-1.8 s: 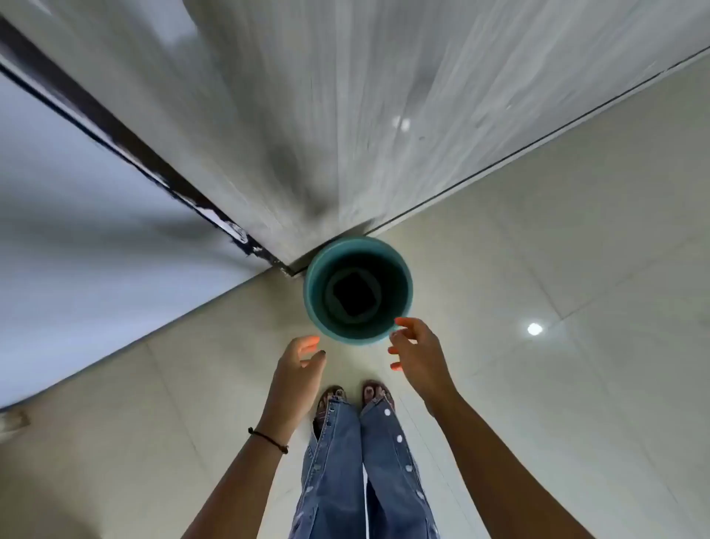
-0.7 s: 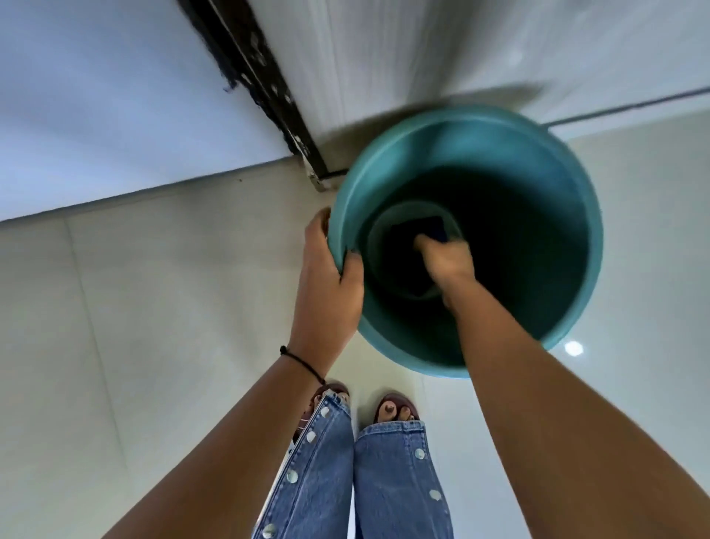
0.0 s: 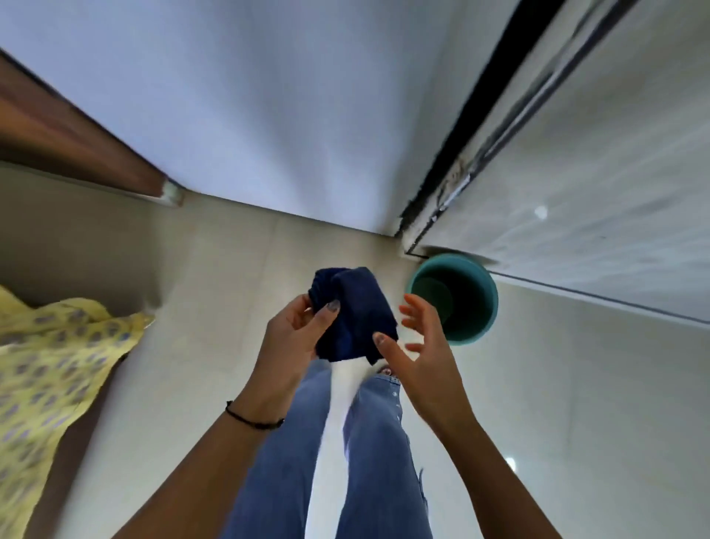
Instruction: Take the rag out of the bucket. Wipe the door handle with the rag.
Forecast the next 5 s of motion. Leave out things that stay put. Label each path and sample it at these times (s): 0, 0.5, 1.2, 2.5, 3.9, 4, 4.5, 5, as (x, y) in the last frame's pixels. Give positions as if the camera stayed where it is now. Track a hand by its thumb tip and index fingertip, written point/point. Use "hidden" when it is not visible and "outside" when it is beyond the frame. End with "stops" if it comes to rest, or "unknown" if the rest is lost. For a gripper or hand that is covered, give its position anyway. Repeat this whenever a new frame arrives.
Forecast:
dark blue rag: (353, 313) outside hidden outside outside outside outside outside
left hand: (337, 305)/(342, 297) outside unknown
right hand: (375, 334)/(397, 297) outside outside outside outside outside outside outside

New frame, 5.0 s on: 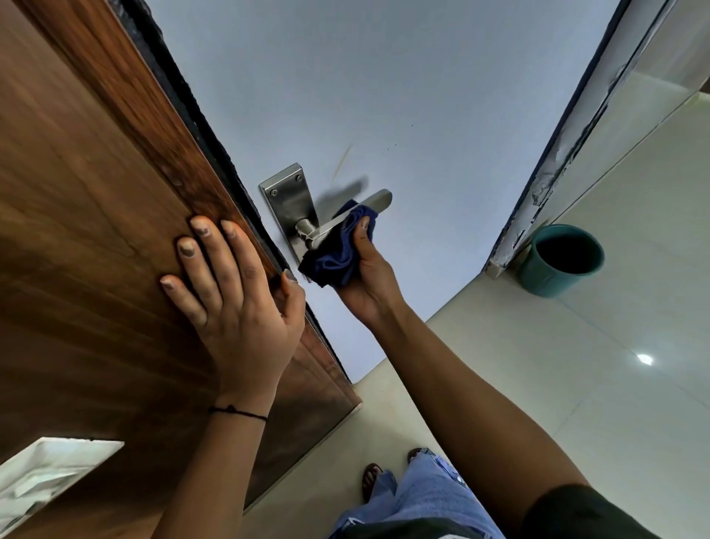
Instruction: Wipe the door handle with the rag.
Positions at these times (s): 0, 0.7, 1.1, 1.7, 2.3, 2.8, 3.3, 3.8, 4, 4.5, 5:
dark blue rag: (337, 250) (321, 270) (318, 276) (386, 254) (330, 233) (318, 239) (351, 227) (380, 221) (324, 260) (317, 245) (358, 242)
right hand: (356, 223)/(334, 221) (326, 255)/(315, 249) (311, 266)/(312, 254) (380, 237)/(395, 225) (344, 244)/(329, 206) (335, 245)/(313, 224) (363, 239)/(349, 211) (387, 238)/(388, 204) (328, 278)/(327, 249) (324, 259)/(309, 232) (377, 227)/(371, 210)

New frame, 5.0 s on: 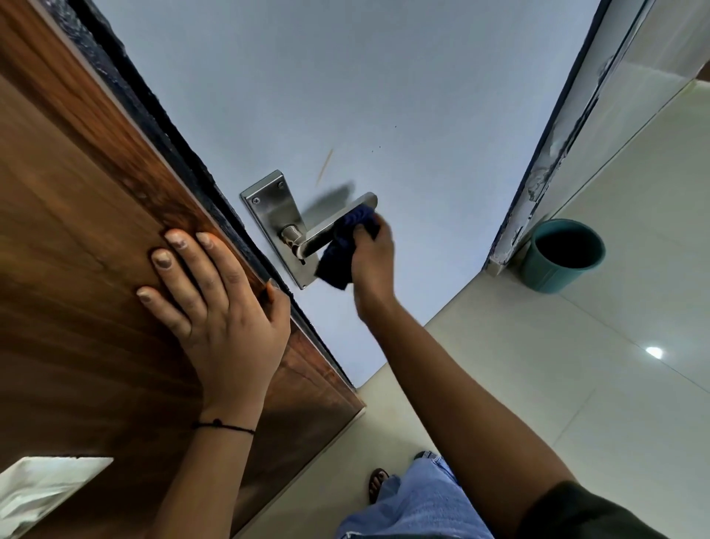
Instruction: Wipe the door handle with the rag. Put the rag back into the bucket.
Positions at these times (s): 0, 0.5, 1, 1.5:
dark blue rag: (345, 246) (338, 306) (676, 264) outside
left hand: (261, 274)/(195, 233) (280, 278)/(203, 240) (657, 226)/(653, 240) outside
right hand: (363, 230)/(357, 213) (343, 280)/(329, 267) (685, 248)/(658, 233) outside

